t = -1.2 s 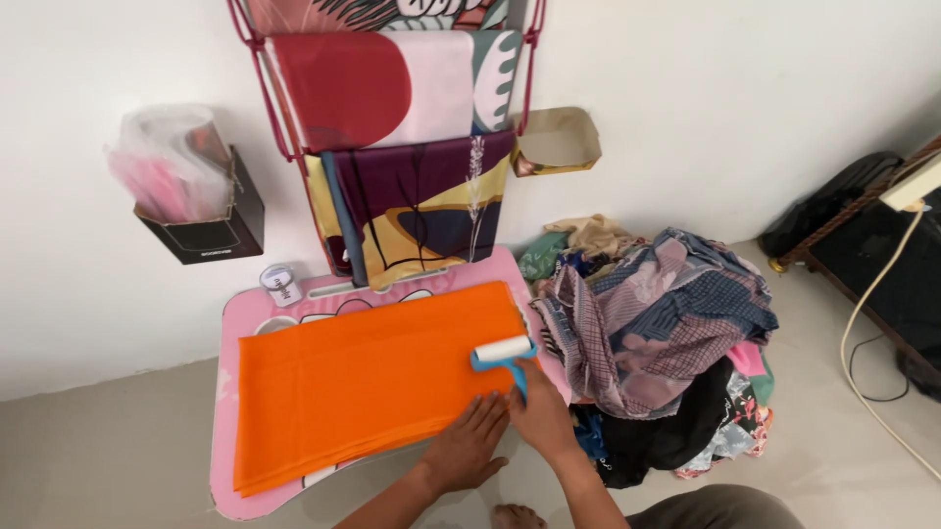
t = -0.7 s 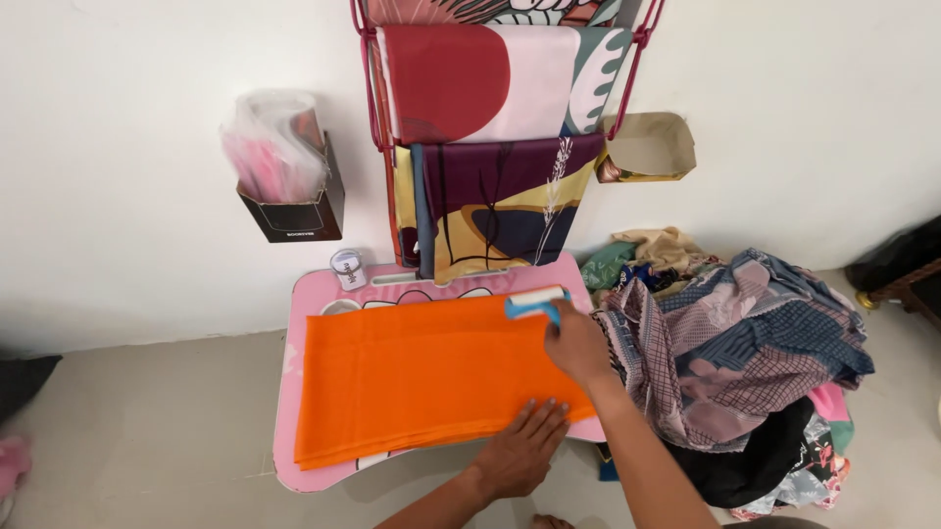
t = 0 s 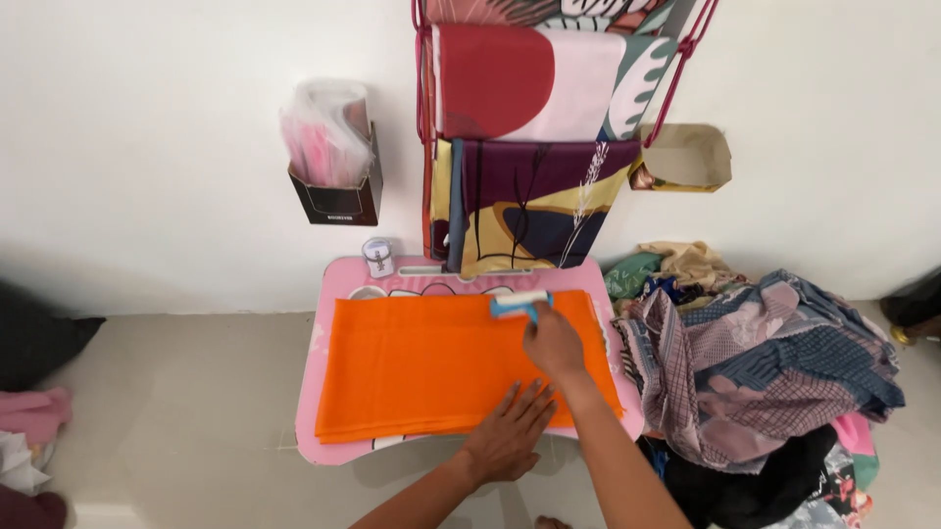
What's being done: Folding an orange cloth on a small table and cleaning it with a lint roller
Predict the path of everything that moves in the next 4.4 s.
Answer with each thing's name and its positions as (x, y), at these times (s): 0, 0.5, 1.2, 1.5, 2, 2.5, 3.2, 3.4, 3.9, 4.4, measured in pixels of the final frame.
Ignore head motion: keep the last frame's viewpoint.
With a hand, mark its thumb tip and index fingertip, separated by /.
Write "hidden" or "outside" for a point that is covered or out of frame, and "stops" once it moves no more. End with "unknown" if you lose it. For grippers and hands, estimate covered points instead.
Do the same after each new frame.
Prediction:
blue and white lint roller: (522, 304) (486, 302) (444, 297) (461, 338) (347, 314) (446, 351) (436, 373) (406, 390) (439, 384) (603, 382)
left hand: (539, 461)/(554, 409) (514, 472)/(529, 414) (508, 473)/(523, 416) (494, 474)/(512, 411) (488, 454)/(508, 416) (484, 456)/(507, 414) (350, 467)/(364, 429) (336, 454)/(338, 436) (331, 445)/(327, 440) (335, 415)/(319, 428)
right hand: (532, 329)/(529, 314) (492, 321)/(493, 308) (459, 320)/(464, 296) (487, 343)/(480, 330) (382, 315)/(369, 300) (476, 350)/(466, 337) (473, 376)/(458, 361) (443, 391)/(428, 377) (475, 379)/(462, 369) (644, 386)/(623, 369)

